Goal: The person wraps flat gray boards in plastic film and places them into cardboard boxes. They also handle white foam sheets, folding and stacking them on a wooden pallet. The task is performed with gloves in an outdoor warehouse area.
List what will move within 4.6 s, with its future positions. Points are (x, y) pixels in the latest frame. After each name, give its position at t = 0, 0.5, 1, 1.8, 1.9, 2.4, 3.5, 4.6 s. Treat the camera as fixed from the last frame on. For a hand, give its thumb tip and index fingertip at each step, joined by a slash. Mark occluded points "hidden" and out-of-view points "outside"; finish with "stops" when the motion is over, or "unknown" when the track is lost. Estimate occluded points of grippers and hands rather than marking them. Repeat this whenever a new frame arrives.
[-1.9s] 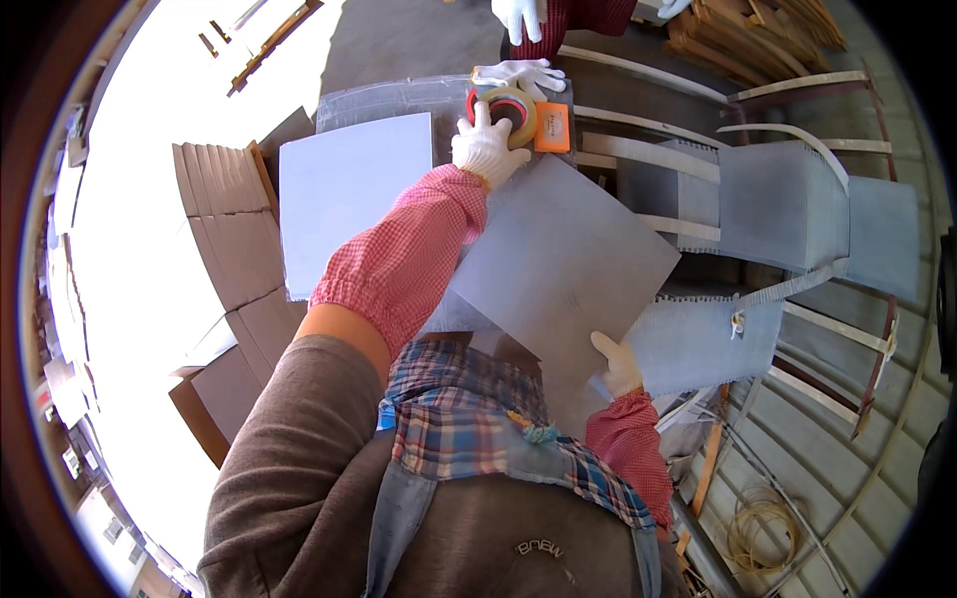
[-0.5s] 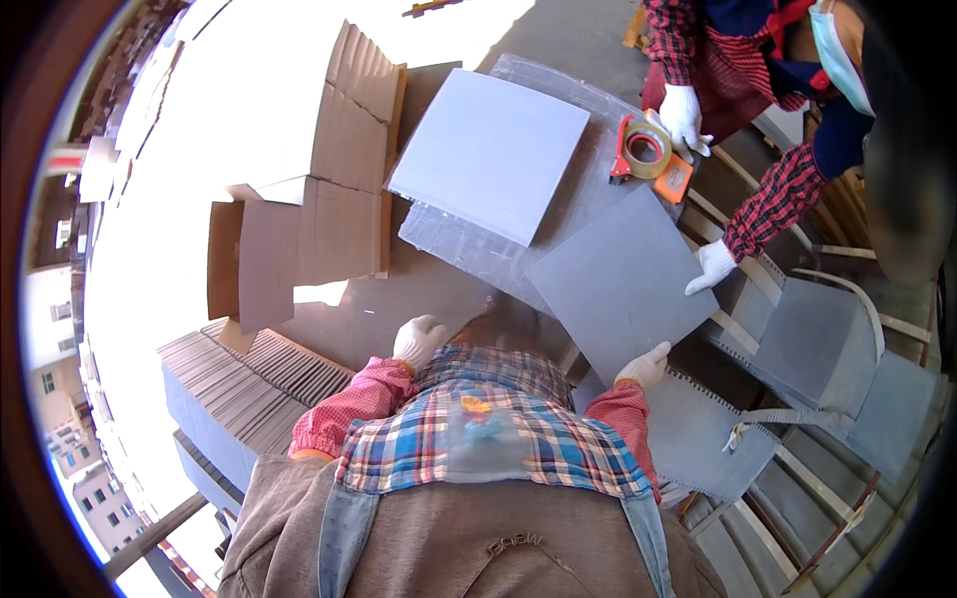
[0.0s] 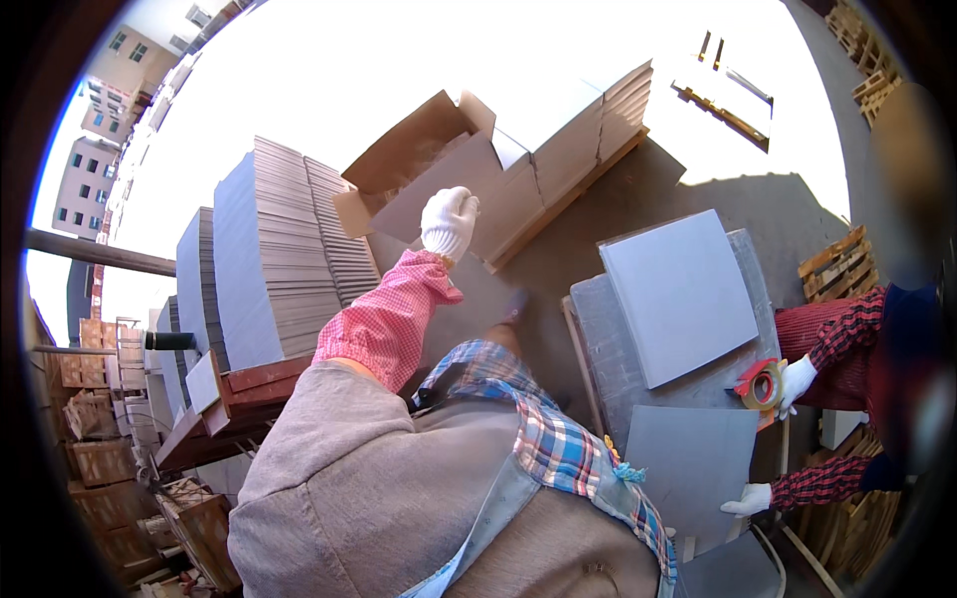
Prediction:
flat gray board: (688, 471) (719, 486) stops
clear plastic film: hidden (454, 162) (451, 114) (647, 234) (662, 248) (696, 268) (686, 286) (680, 284)
left hand: (472, 202)/(465, 201) (431, 183)/(434, 175) (454, 135)/(446, 144) (640, 284)/(639, 282) (655, 297)/(654, 294) (706, 290)/(694, 284) (681, 317)/(706, 292) (689, 185)/(679, 162)
right hand: (679, 508)/(678, 512) (727, 489)/(748, 506) (588, 191)/(583, 200) (694, 262)/(685, 268) (710, 282)/(699, 291) (717, 296)/(713, 306) (723, 324)/(724, 334) (697, 295)/(720, 299)

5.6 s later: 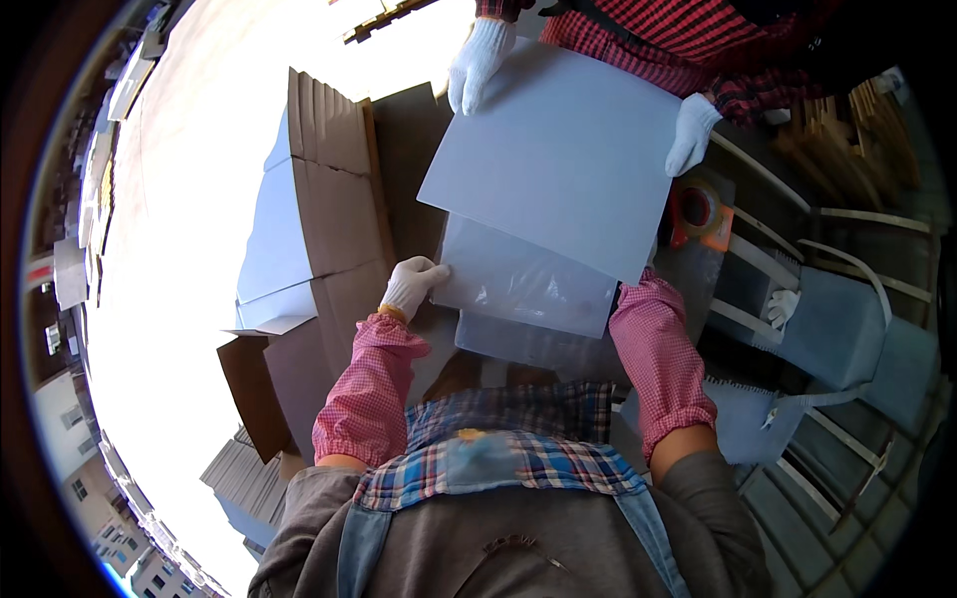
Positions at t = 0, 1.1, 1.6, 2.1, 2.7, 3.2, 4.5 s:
flat gray board: (553, 157) (541, 226) (535, 225) (553, 249) (636, 272) (650, 300) (670, 243)
stack of white sheets: (526, 272) (536, 248) (531, 242) (526, 255) (654, 296) (668, 312) (698, 275)
left hand: (444, 264)/(441, 274) (432, 238)/(455, 247) (460, 242)/(468, 241) (533, 319)/(487, 292) (625, 323)/(635, 275) (665, 347)/(712, 346) (669, 360)/(719, 364)
right hand: (634, 203)/(617, 195) (585, 327)/(618, 312) (568, 324)/(606, 316) (550, 342)/(603, 323) (619, 356)/(669, 330) (666, 369)/(680, 338) (710, 355)/(713, 317)

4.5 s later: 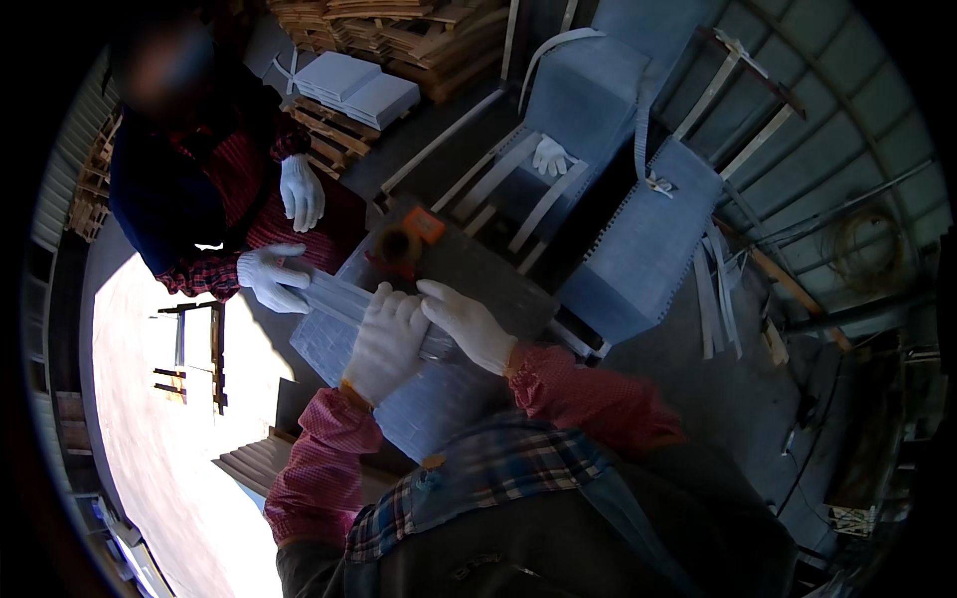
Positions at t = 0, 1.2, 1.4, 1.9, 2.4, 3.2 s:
flat gray board: (366, 306) (370, 308) (372, 304) (377, 290) (346, 286) hidden
stack of white sheets: (359, 311) (367, 317) (367, 313) (375, 325) (334, 301) (347, 297)
left hand: (424, 344)/(430, 307) (291, 256)/(305, 252) (293, 251)/(305, 247) (288, 254)/(295, 254) (425, 286)/(410, 298) (417, 250)/(406, 262)
right hand: (422, 312)/(427, 287) (425, 359)/(431, 307) (421, 350)/(428, 299) (428, 352)/(429, 297) (409, 355)/(436, 302) (421, 298)/(434, 267)

